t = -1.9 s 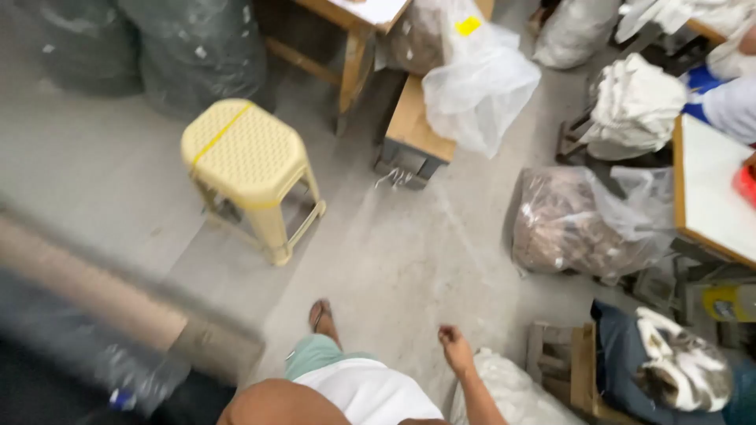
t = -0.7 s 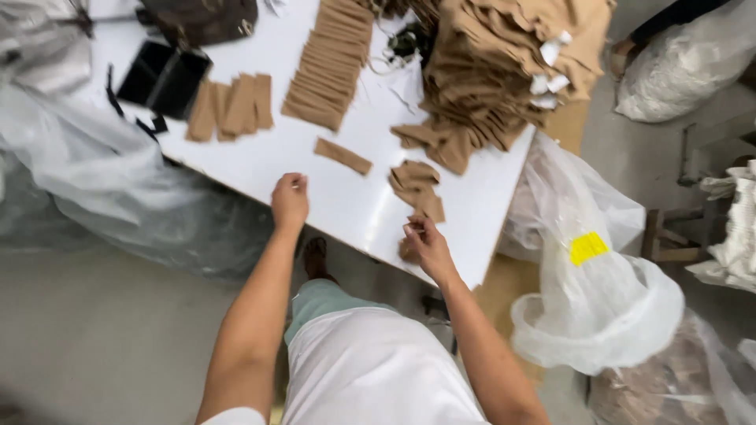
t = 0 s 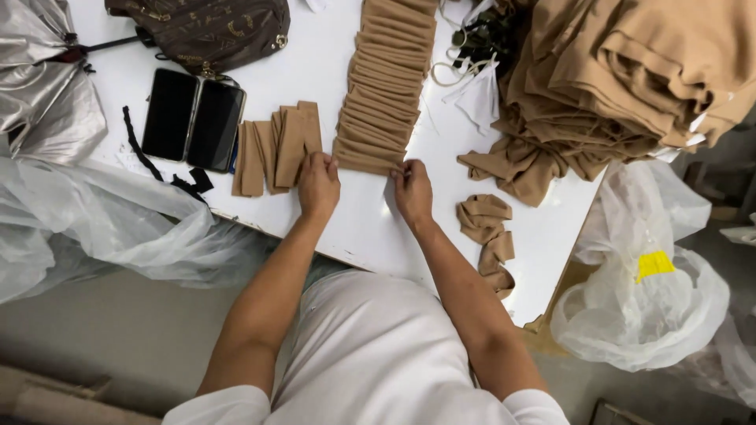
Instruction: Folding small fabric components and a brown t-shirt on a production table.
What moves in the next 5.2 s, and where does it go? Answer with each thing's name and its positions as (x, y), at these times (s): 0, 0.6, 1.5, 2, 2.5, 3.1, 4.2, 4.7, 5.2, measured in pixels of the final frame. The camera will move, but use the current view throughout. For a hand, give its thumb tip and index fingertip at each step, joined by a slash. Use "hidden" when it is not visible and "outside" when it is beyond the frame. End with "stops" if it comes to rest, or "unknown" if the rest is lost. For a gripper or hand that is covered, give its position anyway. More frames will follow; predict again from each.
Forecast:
folded brown fabric band: (366, 164) (368, 161) (356, 182) (364, 182) (283, 161) (273, 156) (368, 198) (369, 215) (357, 242)
folded brown fabric band: hidden hidden hidden hidden hidden hidden (369, 190) (372, 207) (371, 215)
left hand: (333, 164)/(328, 164) (382, 199)/(378, 197) (320, 191)/(316, 197) (329, 190)/(328, 184) (245, 168)/(243, 158) (239, 161)/(234, 143) (335, 190)/(335, 181) (339, 202)/(335, 196) (322, 228)/(325, 236)
right hand: (395, 171)/(404, 168) (485, 257)/(507, 254) (490, 275)/(509, 270) (422, 212)/(433, 201) (317, 151)/(321, 154) (309, 145)/(309, 147) (401, 200)/(407, 206) (400, 224)/(405, 226) (387, 260)/(386, 264)

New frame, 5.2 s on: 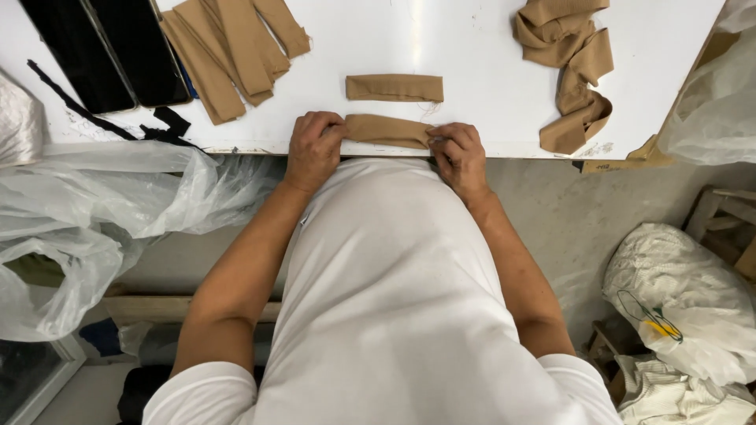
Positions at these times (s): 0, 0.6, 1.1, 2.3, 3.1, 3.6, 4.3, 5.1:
folded brown fabric band: (387, 131) (394, 129) (389, 134) outside outside outside hidden hidden
folded brown fabric band: (393, 87) (397, 83) (390, 119) outside stops
brown fabric loop: (560, 17) (560, 17) (560, 17) (560, 17) (560, 17) (560, 17) (645, 81) (651, 148)
left hand: (339, 128)/(347, 137) (350, 87)/(355, 80) (344, 121)/(355, 126) outside (283, 20)/outside (410, 43)/(406, 25) (656, 87)/(649, 68) (681, 105)/(687, 109)
right hand: (432, 140)/(431, 147) (440, 97)/(445, 90) (445, 138)/(432, 135) outside (448, 9)/outside (580, 134)/(612, 130) (645, 156)/(661, 138) (673, 162)/(657, 178)

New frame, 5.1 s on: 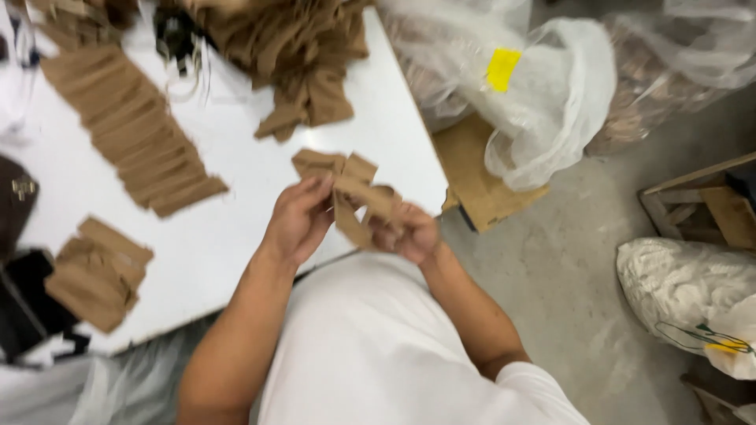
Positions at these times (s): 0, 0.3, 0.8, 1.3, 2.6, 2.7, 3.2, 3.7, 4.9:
brown fabric loop: (364, 209) (406, 214) (436, 209) (395, 211) (406, 201) (398, 201) (376, 212) (344, 253) (249, 271)
left hand: (333, 182)/(344, 182) (378, 216)/(384, 209) (405, 235)/(400, 223) (374, 188)/(374, 183) (364, 198)/(363, 189) (354, 198)/(353, 186) (330, 215)/(333, 220) (316, 263)/(321, 268) (208, 247)/(210, 262)
right hand: (396, 210)/(397, 224) (453, 185)/(448, 207) (474, 177)/(464, 205) (416, 214)/(415, 188) (454, 219)/(448, 165) (442, 225)/(437, 173) (415, 209)/(414, 209) (369, 234)/(374, 243) (299, 254)/(288, 267)

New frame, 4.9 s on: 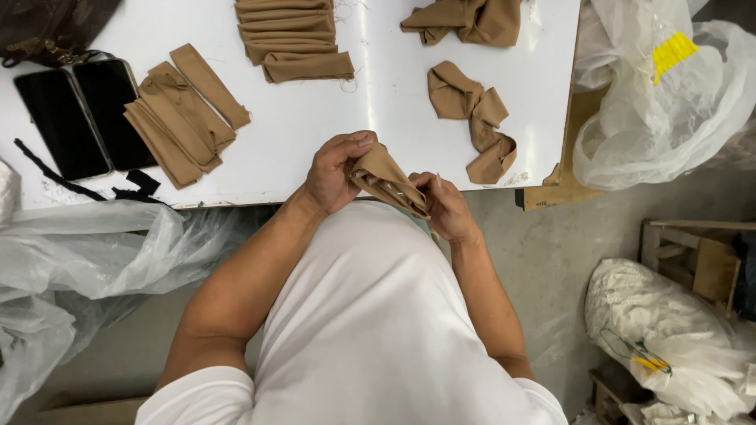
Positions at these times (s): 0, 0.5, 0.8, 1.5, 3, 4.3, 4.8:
brown fabric loop: (387, 181) (434, 187) (399, 173) (372, 145) (313, 83) stops
brown fabric loop: (452, 91) (452, 91) (452, 91) (452, 91) (452, 91) (471, 99) (521, 170)
left hand: (368, 142)/(364, 159) (406, 181)/(401, 190) (361, 148)/(361, 157) (321, 126)/(323, 134) (292, 108)/(285, 97) (473, 98)/(466, 98) (541, 163)/(518, 168)
right hand: (433, 180)/(409, 187) (488, 170)/(474, 166) (447, 182)/(442, 176) (423, 143)/(417, 127) (451, 149)/(464, 134) (503, 161)/(522, 142) (546, 165)/(540, 162)

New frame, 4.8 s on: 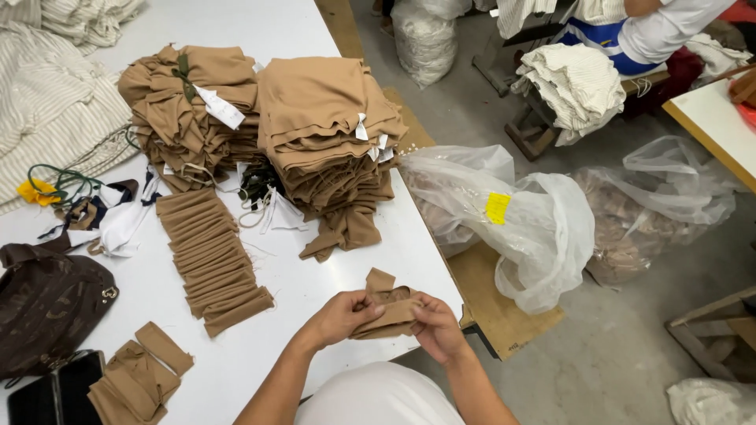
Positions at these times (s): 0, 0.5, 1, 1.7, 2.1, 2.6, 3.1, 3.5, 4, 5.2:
brown fabric loop: (387, 319) (411, 313) (416, 310) (398, 290) (381, 302) (368, 304) (342, 306) (273, 339) (237, 321) (241, 315)
left hand: (385, 308)/(373, 318) (384, 315)/(382, 313) (388, 321)/(391, 307) (355, 285)/(349, 269) (342, 296)/(343, 277) (321, 305)/(326, 280) (298, 315)/(308, 296) (250, 347)/(249, 335) (219, 332)/(212, 321) (290, 331)/(294, 325)
right hand: (409, 308)/(406, 307) (444, 290)/(445, 302) (446, 276)/(446, 293) (440, 287)/(431, 274) (428, 285)/(419, 286) (417, 302)/(413, 280) (389, 306)/(390, 286) (309, 327)/(319, 327) (269, 309)/(277, 299) (370, 280)/(375, 282)

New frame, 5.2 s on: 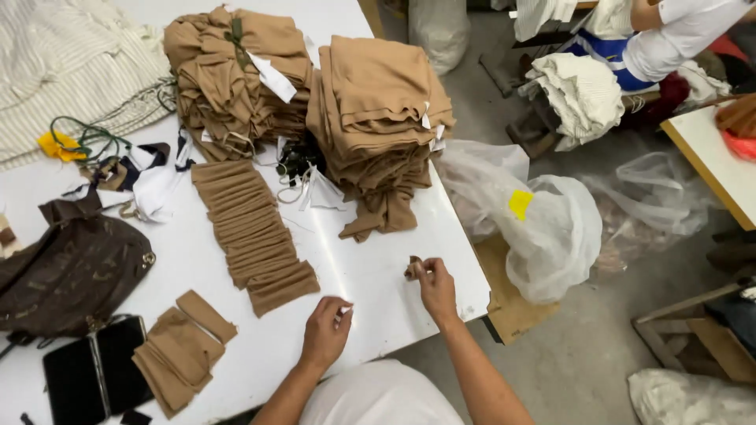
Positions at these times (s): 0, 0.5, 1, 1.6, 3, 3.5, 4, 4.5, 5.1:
brown fabric loop: (416, 269) (422, 278) (428, 278) (438, 300) (461, 280) (440, 289) (438, 300) (446, 309) (405, 299)
left hand: (349, 315)/(351, 309) (382, 254)/(382, 251) (399, 269)/(399, 242) (410, 274)/(414, 269) (405, 272)/(412, 273) (426, 323)/(420, 316) (417, 329)/(412, 316) (436, 349)/(431, 348) (372, 327)/(370, 328)
right hand: (420, 269)/(423, 271) (456, 253)/(442, 248) (469, 265)/(453, 252) (453, 302)/(453, 296) (502, 292)/(510, 276) (465, 274)/(465, 266) (468, 278)/(468, 274) (460, 276)/(459, 268) (440, 291)/(436, 271)

